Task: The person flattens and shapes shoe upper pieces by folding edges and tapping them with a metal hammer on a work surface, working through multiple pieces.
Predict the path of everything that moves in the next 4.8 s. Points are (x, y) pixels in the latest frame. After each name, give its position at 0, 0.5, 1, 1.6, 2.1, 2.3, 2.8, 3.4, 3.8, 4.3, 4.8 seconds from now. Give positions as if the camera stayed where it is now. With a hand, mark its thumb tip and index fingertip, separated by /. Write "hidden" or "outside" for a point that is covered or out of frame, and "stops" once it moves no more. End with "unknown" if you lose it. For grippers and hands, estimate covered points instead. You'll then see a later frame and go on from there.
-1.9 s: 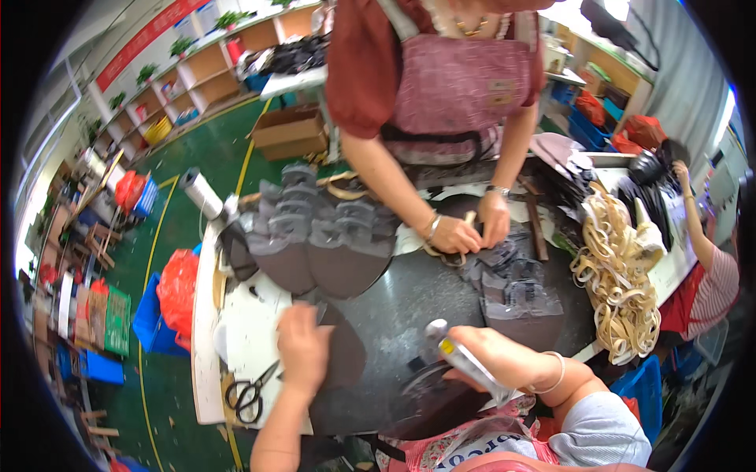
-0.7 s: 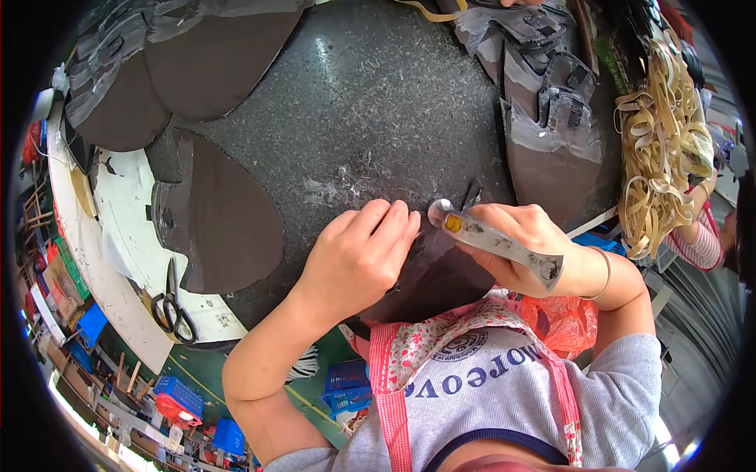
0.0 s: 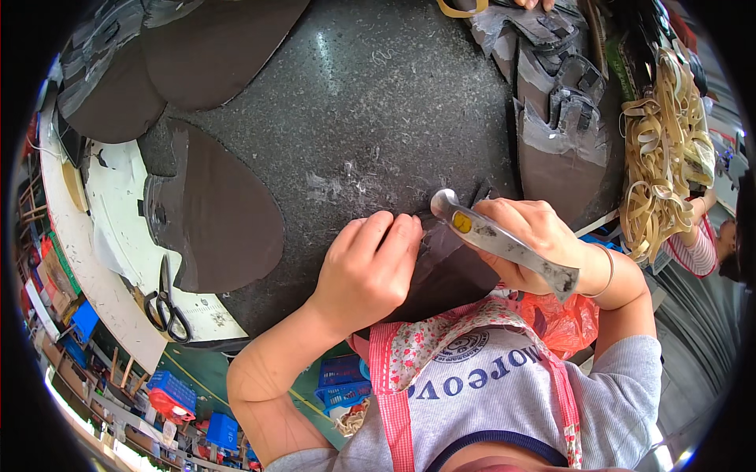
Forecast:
metal hammer with wooden handle: (501, 242) (486, 247) (490, 246) (478, 256) (474, 258) (475, 255) (463, 267) (455, 274) (457, 280) (456, 275) (452, 257)
dark brown shoe upper piece: (439, 269) (437, 269) (451, 269) (448, 266) (452, 268) (457, 264) (459, 265) (462, 264) (468, 261) (477, 255) (472, 238)
left hand: (410, 241)/(414, 224) (400, 240)/(393, 215) (398, 259)/(402, 234) (395, 260)/(389, 240) (392, 261)/(388, 247) (394, 268)/(390, 250) (391, 273)/(382, 259) (389, 272)/(379, 259) (394, 287)/(387, 262) (403, 293)/(396, 275) (406, 291)/(399, 270)
right hand: (485, 259)/(477, 221) (481, 262)/(470, 223) (481, 257)/(470, 222) (472, 259)/(455, 226) (475, 271)/(454, 237) (471, 267)/(452, 236) (464, 275)/(446, 245) (456, 282)/(433, 251) (451, 283)/(434, 257) (452, 277)/(437, 254) (444, 250)/(432, 228)

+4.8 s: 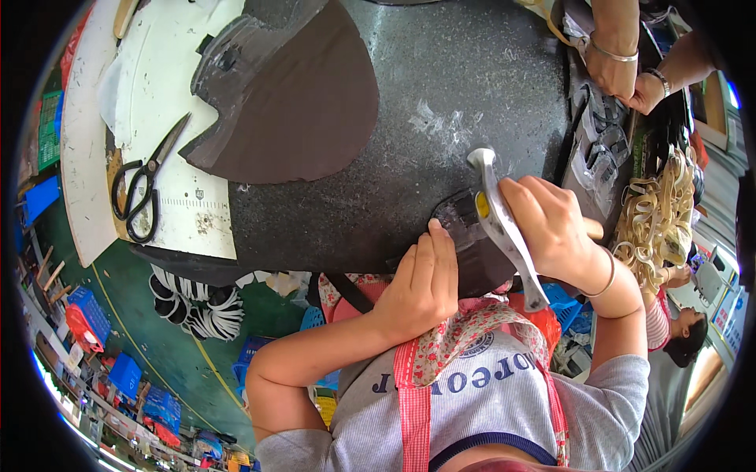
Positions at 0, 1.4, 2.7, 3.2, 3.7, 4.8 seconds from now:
metal hammer with wooden handle: (504, 230) (568, 212) (541, 231) (540, 232) (541, 233) (545, 227)
dark brown shoe upper piece: (475, 245) (602, 200) stops
dark brown shoe upper piece: (287, 98) (353, 182) (462, 233) (466, 238) (474, 240) (483, 242)
left hand: (433, 260)/(438, 235) (319, 231)/(243, 182) (472, 191)/(488, 170) (464, 193)/(485, 169) (462, 198)/(482, 180) (454, 202)/(470, 181)
right hand: (495, 224)/(501, 198) (561, 207)/(580, 204) (515, 228)/(524, 213) (513, 228)/(515, 207) (520, 237)/(525, 203) (520, 232)/(526, 196)

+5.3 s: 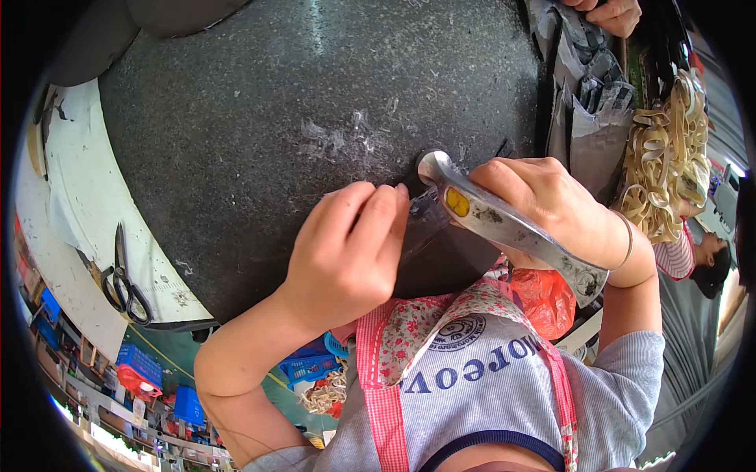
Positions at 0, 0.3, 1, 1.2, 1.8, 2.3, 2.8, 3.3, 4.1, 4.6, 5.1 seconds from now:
metal hammer with wooden handle: (510, 224) (501, 228) (492, 239) (494, 231) (480, 242) (475, 247) (467, 257) (436, 205) (645, 170) (643, 193) (653, 210)
dark brown shoe upper piece: (442, 242) (436, 246) (426, 253) (431, 252) (430, 257) (429, 255) (440, 246) (422, 275) (719, 269) stops
stack of dark brown shoe uppers: (183, 12) (183, 12) (183, 12) (183, 12) (183, 12) (183, 12) (183, 12) (183, 12) (183, 12) outside outside
left hand: (390, 216)/(399, 190) (386, 216)/(386, 196) (378, 225)/(378, 203) (376, 239)/(385, 210) (380, 242)/(380, 222) (386, 256)/(384, 227) (401, 257)/(396, 231) (367, 215)/(375, 193) unknown
right hand: (483, 232)/(484, 191) (481, 233)/(475, 194) (481, 233)/(474, 203) (483, 232)/(471, 200) (472, 236)/(457, 207) (468, 241)/(452, 213) (464, 250)/(454, 220) (453, 188)/(449, 175) (629, 155)/(649, 146) (613, 168)/(639, 146) (605, 192)/(634, 173)

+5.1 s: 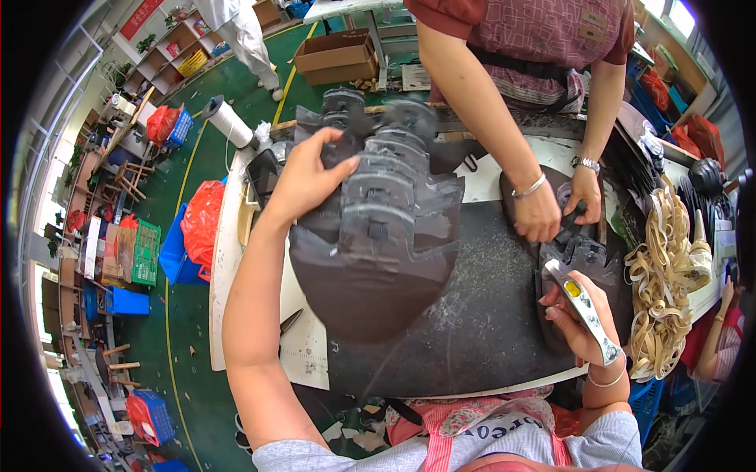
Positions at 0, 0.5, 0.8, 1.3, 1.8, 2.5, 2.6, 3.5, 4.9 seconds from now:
metal hammer with wooden handle: (584, 309) (490, 254) (425, 244) (389, 301) (528, 339) (505, 353) (502, 356) (505, 354) (499, 350)
stack of dark brown shoe uppers: (378, 224) (305, 279) (355, 262) (346, 259) (348, 270) stops
dark brown shoe upper piece: hidden hidden hidden (360, 305) (446, 356) (466, 370) (466, 369) (460, 365) (459, 366)
left hand: (354, 164)/(342, 143) (241, 294)/(213, 274) (312, 243)/(288, 234) (348, 257)/(345, 252) (405, 341)/(410, 336) (461, 336)/(467, 318) (461, 337)/(468, 322) (450, 345)/(456, 326) (442, 349)/(444, 333)
right hand: (548, 313)/(557, 296) (450, 265)/(447, 245) (406, 254)/(420, 244) (394, 298)/(397, 288) (488, 353)/(509, 329) (494, 363)/(497, 343) (496, 368)/(495, 344) (494, 359)/(491, 336) (490, 355)/(486, 334)

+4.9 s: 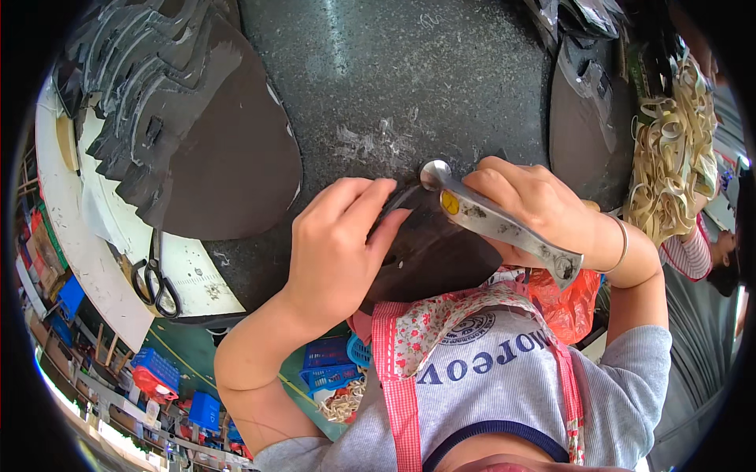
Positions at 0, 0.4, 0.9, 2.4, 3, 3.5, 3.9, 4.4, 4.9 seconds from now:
metal hammer with wooden handle: (499, 221) (500, 218) (492, 221) (464, 236) (462, 240) (461, 242) (464, 204) (603, 130) (595, 183)
dark brown shoe upper piece: (432, 250) (443, 246) (439, 250) (430, 261) (434, 256) (442, 256) (439, 242) (535, 166) (582, 123)
left hand: (394, 214)/(393, 187) (396, 226)/(398, 202) (390, 233)/(389, 212) (381, 242)/(374, 226) (389, 251)/(385, 231) (402, 265)/(395, 241) (400, 264)/(401, 240) (151, 130)/(136, 120) (151, 130)/(141, 146)
right hand: (482, 226)/(473, 190) (488, 231)/(472, 186) (480, 234)/(463, 194) (465, 246)/(439, 213) (458, 245)/(434, 216) (458, 250)/(434, 221) (463, 188)/(454, 168) (594, 135)/(595, 107) (563, 165)/(583, 141)

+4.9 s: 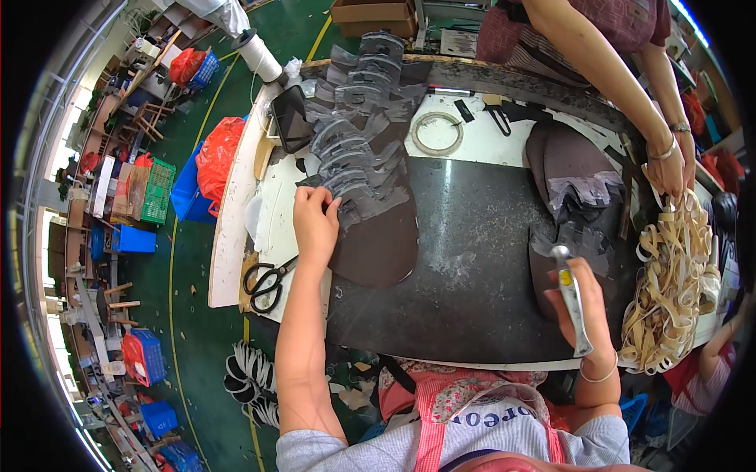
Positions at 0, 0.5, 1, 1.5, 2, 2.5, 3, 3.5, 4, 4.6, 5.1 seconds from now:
metal hammer with wooden handle: (572, 301) (492, 303) (509, 279) (381, 183) (336, 191) (334, 219) (415, 290) (570, 313) (493, 291) (595, 248) (610, 256)
dark brown shoe upper piece: (371, 232) (371, 232) (371, 232) (375, 240) (377, 241) (373, 252) (381, 265) (506, 335) (483, 341) stops
left hand: (336, 200)/(326, 204) (308, 198)/(302, 192) (335, 200)/(333, 198) (337, 191)/(336, 184) (334, 194)/(329, 184) (330, 192)/(326, 188) (329, 176)/(325, 172) (503, 333)/(507, 324) (470, 309)/(454, 302) (480, 311)/(476, 299) (477, 307)/(476, 296)
right hand: (553, 292)/(561, 273) (497, 306)/(507, 282) (476, 288)/(490, 270) (362, 193)/(369, 168) (355, 192)/(346, 176) (357, 217)/(338, 197) (432, 280)/(431, 250) (544, 327)/(560, 299) (501, 298)/(509, 283) (592, 255)/(604, 248) (596, 261)/(613, 253)

